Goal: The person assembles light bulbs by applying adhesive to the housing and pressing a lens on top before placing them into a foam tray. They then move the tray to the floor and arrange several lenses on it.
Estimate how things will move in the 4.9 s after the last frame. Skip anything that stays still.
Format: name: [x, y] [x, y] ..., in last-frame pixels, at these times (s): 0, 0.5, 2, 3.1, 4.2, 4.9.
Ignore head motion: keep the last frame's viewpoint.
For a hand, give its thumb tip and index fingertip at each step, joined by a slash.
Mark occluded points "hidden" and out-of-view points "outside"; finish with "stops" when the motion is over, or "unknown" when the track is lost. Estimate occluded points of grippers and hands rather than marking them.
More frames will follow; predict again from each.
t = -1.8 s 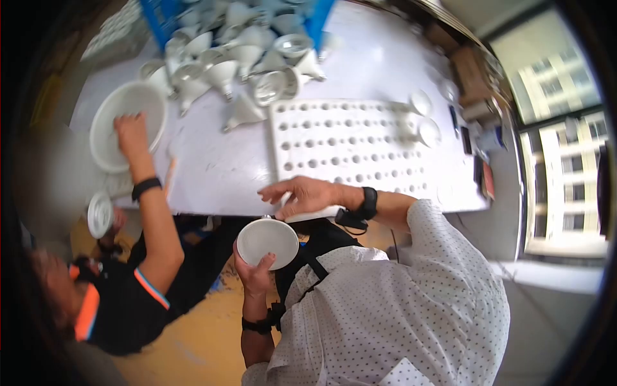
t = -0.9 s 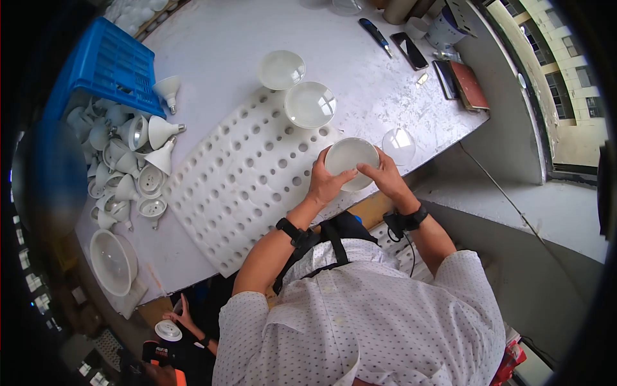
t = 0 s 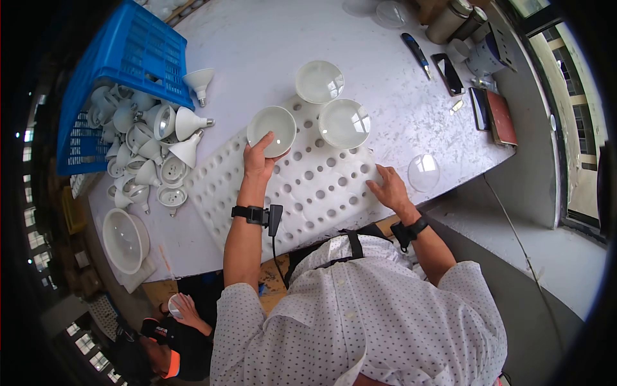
white perforated foam tray: [287, 181] [288, 185] [288, 190] [290, 212] [309, 280] outside
white bulb with lens: [272, 132] [278, 132] [276, 133] [302, 174] [339, 271] outside
white bulb with lens: [319, 82] [319, 82] [317, 82] [359, 135] [410, 284] outside
white bulb with lens: [344, 124] [344, 124] [341, 125] [363, 192] [368, 322] outside
left hand: [272, 133]/[268, 124] [279, 133]/[272, 123] [276, 135]/[274, 140] [302, 179]/[300, 179] [335, 282]/[337, 263] outside
right hand: [369, 183]/[377, 166] [364, 173]/[372, 158] [354, 152]/[349, 143] [360, 195]/[353, 191] [364, 317]/[362, 312] outside

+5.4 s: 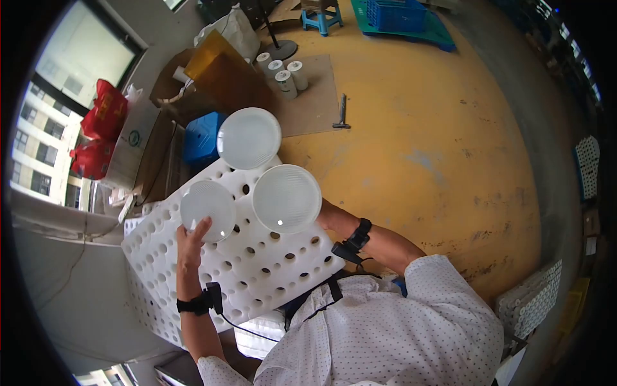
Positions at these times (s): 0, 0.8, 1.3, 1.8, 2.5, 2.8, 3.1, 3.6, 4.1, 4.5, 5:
white perforated foam tray: [233, 249] [283, 114] [305, 113] [338, 107] [366, 122] [366, 129] [373, 133] stops
white bulb with lens: [207, 211] [274, 75] [273, 88] [311, 96] [362, 131] [371, 140] [382, 145] stops
white bulb with lens: [249, 139] [298, 25] [263, 42] [276, 69] [332, 126] [353, 148] [372, 158] [370, 162] stops
white bulb with lens: [287, 199] [319, 49] [296, 49] [303, 61] [334, 110] [344, 132] [360, 147] [358, 153] stops
metal hammer: [343, 112] [343, 112] [343, 112] [343, 112] [343, 112] [343, 112] [343, 112] [343, 112] [343, 121] [339, 111] [330, 64]
left hand: [207, 222]/[204, 220] [276, 72]/[271, 83] [274, 83]/[273, 96] [312, 90]/[314, 100] [362, 127]/[363, 132] [371, 137]/[371, 140] [381, 143]/[382, 145] stops
right hand: [286, 203]/[277, 197] [318, 71]/[311, 71] [300, 65]/[296, 71] [309, 72]/[305, 80] [333, 115]/[331, 121] [340, 136]/[340, 137] [355, 150]/[355, 151] [356, 154]/[355, 159] [345, 107]/[341, 108] [345, 95]/[342, 94] [341, 65]/[343, 63]

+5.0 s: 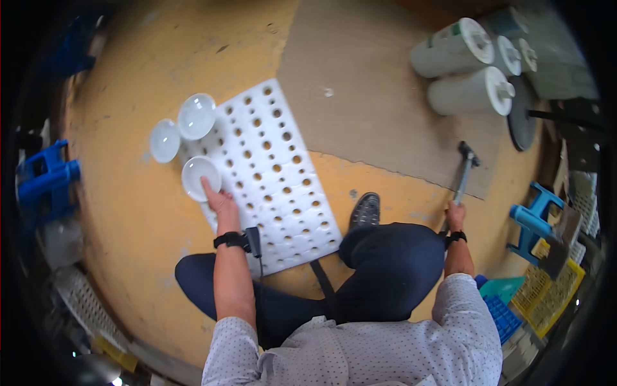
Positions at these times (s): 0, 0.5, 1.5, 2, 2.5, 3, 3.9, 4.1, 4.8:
white perforated foam tray: [264, 178] [264, 178] [267, 178] [273, 170] [290, 148] [289, 141] stops
white bulb with lens: [201, 179] [204, 177] [205, 172] [209, 172] [232, 168] [237, 167] [226, 170] stops
white bulb with lens: [165, 141] [165, 141] [165, 142] [163, 153] [178, 165] [179, 164] [179, 164] [179, 164] [178, 179]
metal hammer: [463, 179] [449, 186] stops
left hand: [200, 176]/[209, 180] [204, 174]/[216, 181] [207, 177]/[204, 184] [212, 179]/[214, 175] [235, 172]/[229, 184] [237, 169]/[223, 169] [233, 174]/[226, 170] [205, 172]/[211, 170] [173, 182]/[173, 172]
right hand: [449, 199]/[450, 204] [438, 186]/[444, 176] [360, 238]/[368, 221] [328, 257]/[345, 237] [356, 263]/[373, 239] [301, 271]/[295, 244] [237, 193]/[207, 162] stops

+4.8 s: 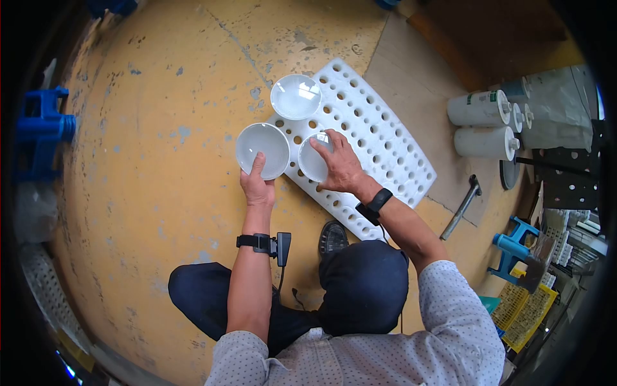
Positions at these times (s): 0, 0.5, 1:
white bulb with lens: [319, 158] [350, 134] [350, 54]
white bulb with lens: [262, 152] [270, 152] [277, 153]
left hand: [257, 153]/[248, 144] [270, 152]/[260, 144] [278, 154]/[265, 145]
right hand: [325, 183]/[312, 141] [346, 157]/[352, 109] [347, 75]/[357, 39]

